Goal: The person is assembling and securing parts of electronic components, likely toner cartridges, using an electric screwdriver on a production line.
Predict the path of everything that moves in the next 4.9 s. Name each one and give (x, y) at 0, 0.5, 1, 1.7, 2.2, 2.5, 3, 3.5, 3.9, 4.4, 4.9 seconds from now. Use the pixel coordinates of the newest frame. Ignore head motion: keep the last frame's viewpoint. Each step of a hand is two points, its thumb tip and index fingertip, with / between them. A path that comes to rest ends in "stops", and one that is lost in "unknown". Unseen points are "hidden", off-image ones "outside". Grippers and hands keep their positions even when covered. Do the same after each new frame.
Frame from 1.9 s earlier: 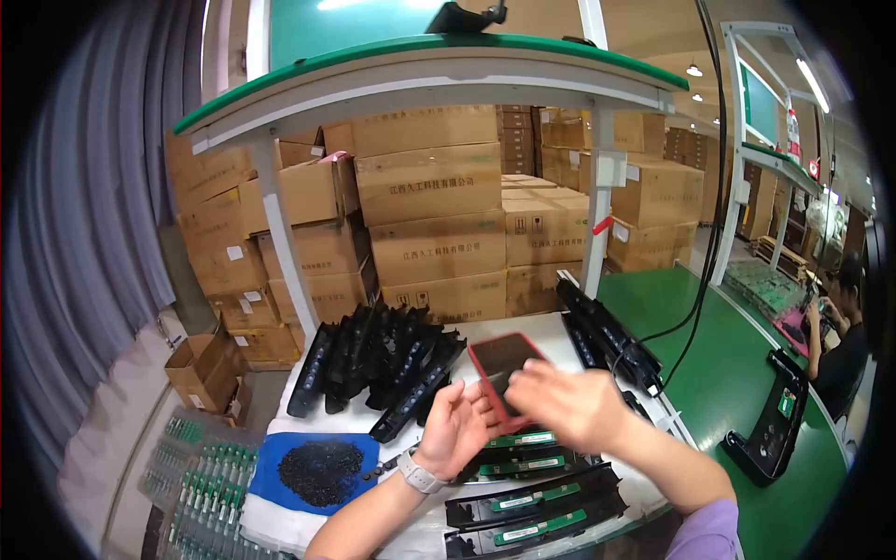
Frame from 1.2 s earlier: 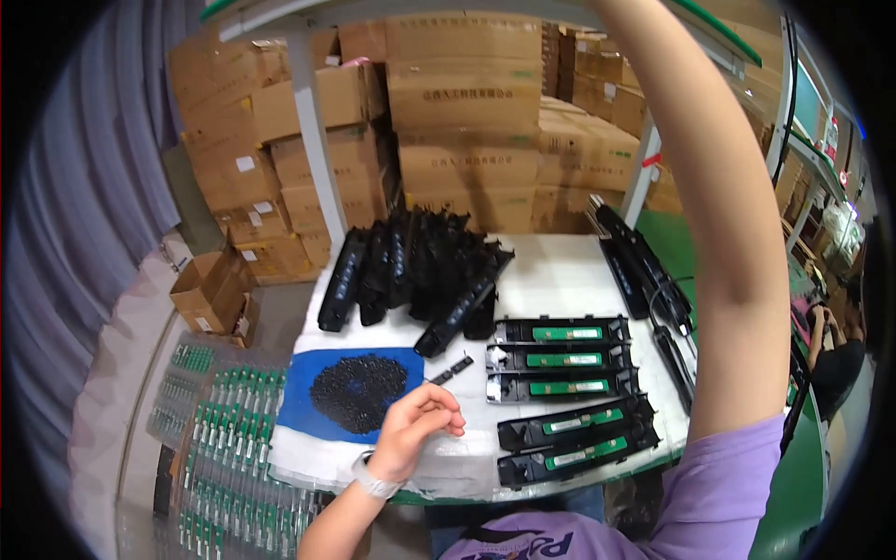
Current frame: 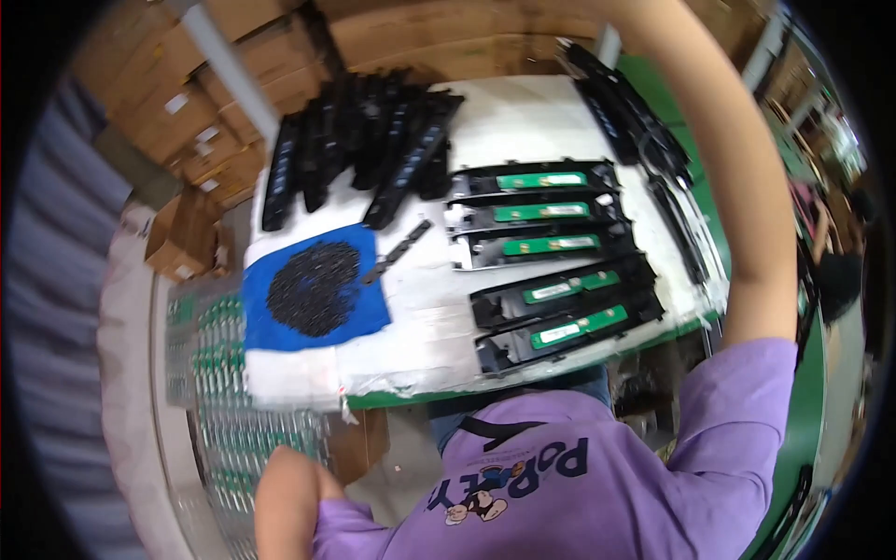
black electric screwdriver: (678, 228) (678, 228) (678, 228) (683, 224) (708, 176) (702, 93) (698, 99) (669, 108) (644, 90) (611, 91) (604, 93)
left hand: (338, 424)/(347, 430) (317, 265)/(306, 267) (326, 272)/(316, 273) (334, 236)/(340, 241) (500, 188)/(510, 193) (571, 163)/(582, 182) (565, 188)/(570, 191) (573, 206)/(579, 219) (545, 192)/(544, 186) (534, 206)/(540, 199) (534, 189)/(538, 191)
right hand: outside (698, 236)/(700, 218) (587, 357)/(588, 317) (680, 242)/(694, 223) (717, 191)/(680, 161) (734, 82)/(675, 30) (736, 110)/(695, 74) (682, 81)/(656, 69) (609, 102)/(602, 89) (574, 107)/(578, 105) (564, 109)/(569, 109)

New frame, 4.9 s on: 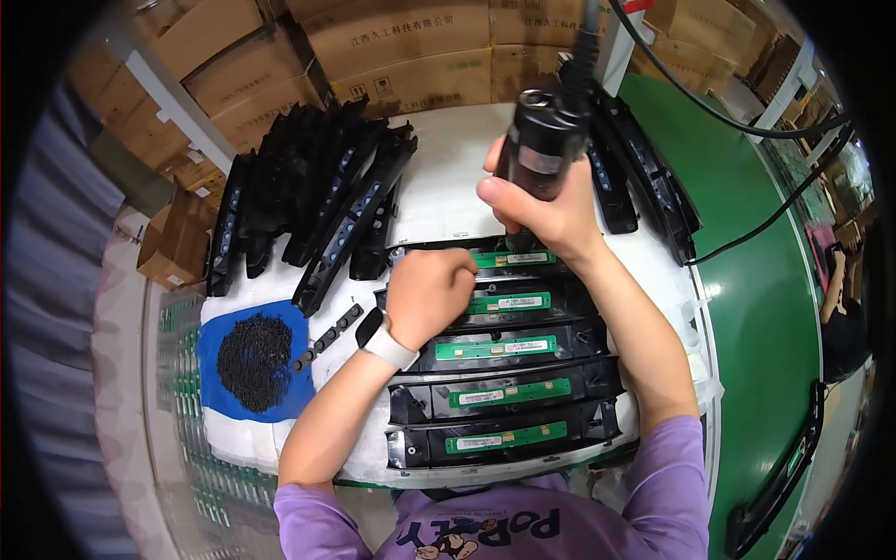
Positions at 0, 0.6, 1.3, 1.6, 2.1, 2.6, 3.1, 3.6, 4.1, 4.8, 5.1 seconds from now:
black electric screwdriver: (538, 161) (644, 230) (710, 229) (612, 213) (601, 198) (630, 207) (590, 193) (570, 188) (570, 189) (532, 143) (510, 145)
left hand: (468, 266)/(475, 265) (431, 287)/(454, 296) (449, 316)/(456, 314) (404, 307)/(410, 312) (411, 304)/(416, 306) (414, 310)/(422, 308) (429, 318)/(428, 330) (452, 336)/(448, 342) (452, 339)/(451, 357) (388, 272)/(403, 254) (372, 263)/(402, 272)
right hand: (480, 185)/(496, 176) (671, 251)/(600, 181) (680, 236)/(615, 173) (582, 225)/(543, 218) (577, 182)/(546, 185) (618, 185)/(568, 194) (564, 159)/(543, 178) (547, 137)/(536, 163) (558, 131)/(542, 154) (484, 141)/(483, 126) (469, 148)/(473, 140)

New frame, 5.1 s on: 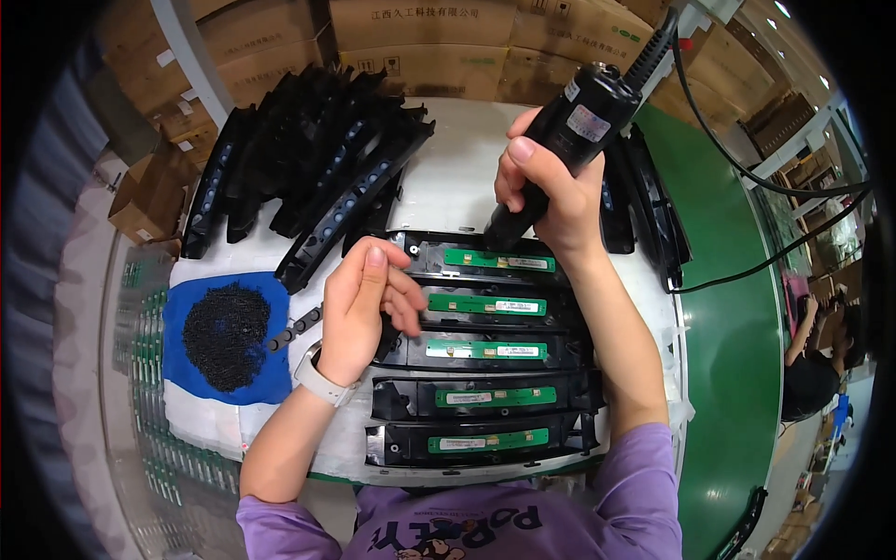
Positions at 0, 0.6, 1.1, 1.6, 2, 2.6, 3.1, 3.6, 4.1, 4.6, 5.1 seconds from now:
black electric screwdriver: (560, 151) (548, 154) (544, 153) (631, 197) (623, 200) (609, 201) (516, 159) (481, 158) (605, 192) (693, 263) (661, 266)
left hand: (376, 246)/(405, 259) (410, 262)/(412, 263) (423, 276)/(428, 272) (444, 305)/(448, 289) (443, 309)/(440, 297) (437, 306)/(437, 254) (228, 351)/(208, 334) (219, 336)/(215, 333) (322, 288)/(336, 288) (455, 297)/(467, 312) (452, 315)/(462, 319)
right hand: (514, 144)/(513, 136) (495, 155)/(502, 162) (490, 157)/(493, 150) (677, 145)/(642, 124) (661, 150)/(621, 135) (657, 137)/(619, 125) (462, 162)/(462, 148) (421, 179)/(440, 179) (570, 176)/(542, 157) (723, 261)/(692, 205) (688, 238)/(660, 199)

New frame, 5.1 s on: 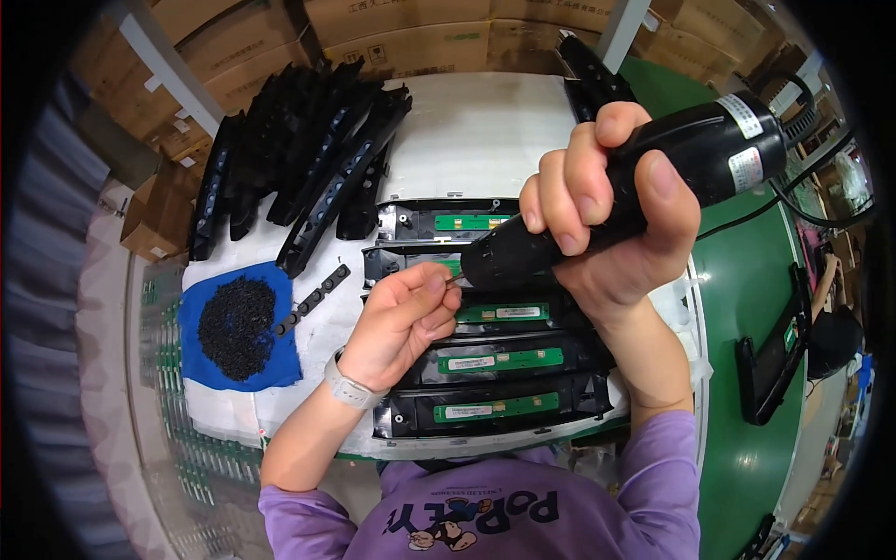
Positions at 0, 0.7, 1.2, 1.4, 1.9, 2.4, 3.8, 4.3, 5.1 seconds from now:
black electric screwdriver: (626, 189) (618, 125) (609, 131) (599, 135) (581, 219) (628, 207) (588, 162) (554, 168) (638, 220)
left hand: (439, 278)/(450, 282) (384, 254)/(406, 254) (386, 264)/(398, 273) (397, 271)/(407, 273) (415, 272)/(451, 273) (454, 299)/(472, 310) (468, 298)/(466, 275) (472, 291)/(463, 283) (422, 251)/(457, 259)
right hand: (651, 154)/(611, 118) (586, 108)/(581, 107) (569, 133)/(574, 136) (555, 138)/(564, 140) (631, 216)/(574, 174) (707, 186)/(641, 146) (522, 190)/(518, 162) (490, 205)/(503, 186) (693, 229)/(613, 168)

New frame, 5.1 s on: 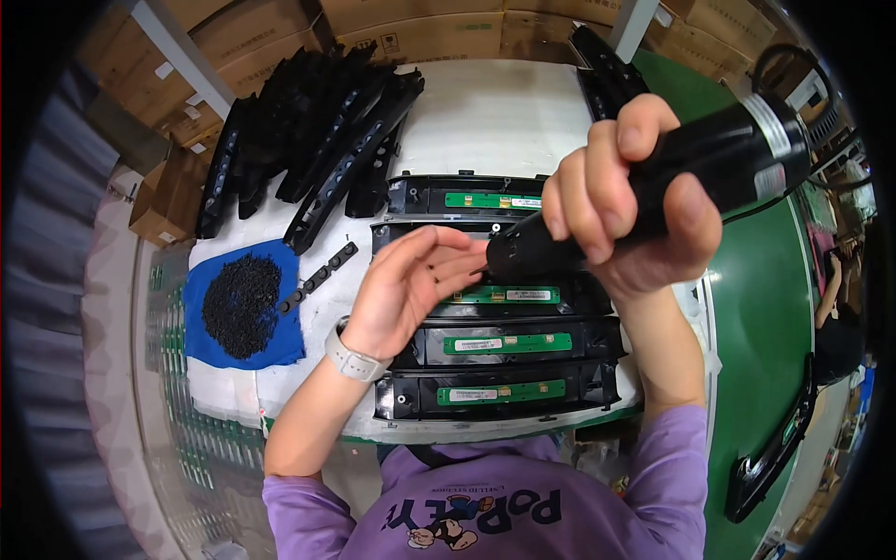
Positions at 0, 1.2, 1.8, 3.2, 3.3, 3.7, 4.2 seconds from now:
black electric screwdriver: (651, 186) (657, 190) (616, 166) (558, 128) (597, 128) (614, 152) (616, 159)
left hand: (431, 228)/(466, 237) (462, 276)/(474, 284) (457, 282)/(456, 266) (421, 248)/(428, 245) (435, 258)/(438, 250) (447, 271)/(448, 274) (452, 277)/(445, 274)
right hand: (707, 195)/(624, 133) (734, 188)/(654, 129) (656, 103)/(612, 100) (494, 167)/(485, 142) (594, 125)/(537, 99) (678, 114)/(623, 79) (673, 117)/(620, 85)

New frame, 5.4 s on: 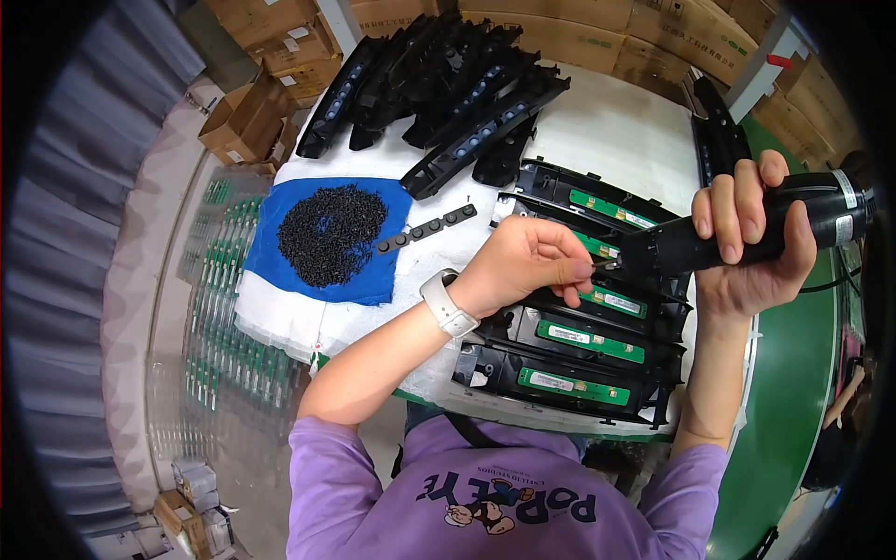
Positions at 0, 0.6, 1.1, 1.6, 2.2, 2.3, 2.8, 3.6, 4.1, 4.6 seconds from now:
black electric screwdriver: (742, 228) (694, 164) (647, 156) (618, 147) (811, 227) (804, 222) (787, 217) (770, 215) (749, 204) (744, 204)
left hand: (586, 267)/(585, 269) (402, 199)/(387, 179) (341, 227)/(336, 228) (405, 172)/(427, 179) (615, 221)/(620, 239) (616, 234)/(620, 250) (613, 248)/(616, 253) (595, 236)/(597, 237) (573, 218)/(581, 221) (572, 216)/(578, 226)
right hand: (807, 212)/(770, 161) (641, 154)/(636, 129) (586, 155)/(595, 139) (556, 163)/(570, 158) (845, 231)/(818, 186) (842, 227)/(816, 181) (815, 211)/(788, 173) (783, 185)/(754, 172) (725, 187)/(714, 178) (711, 201)/(707, 196)

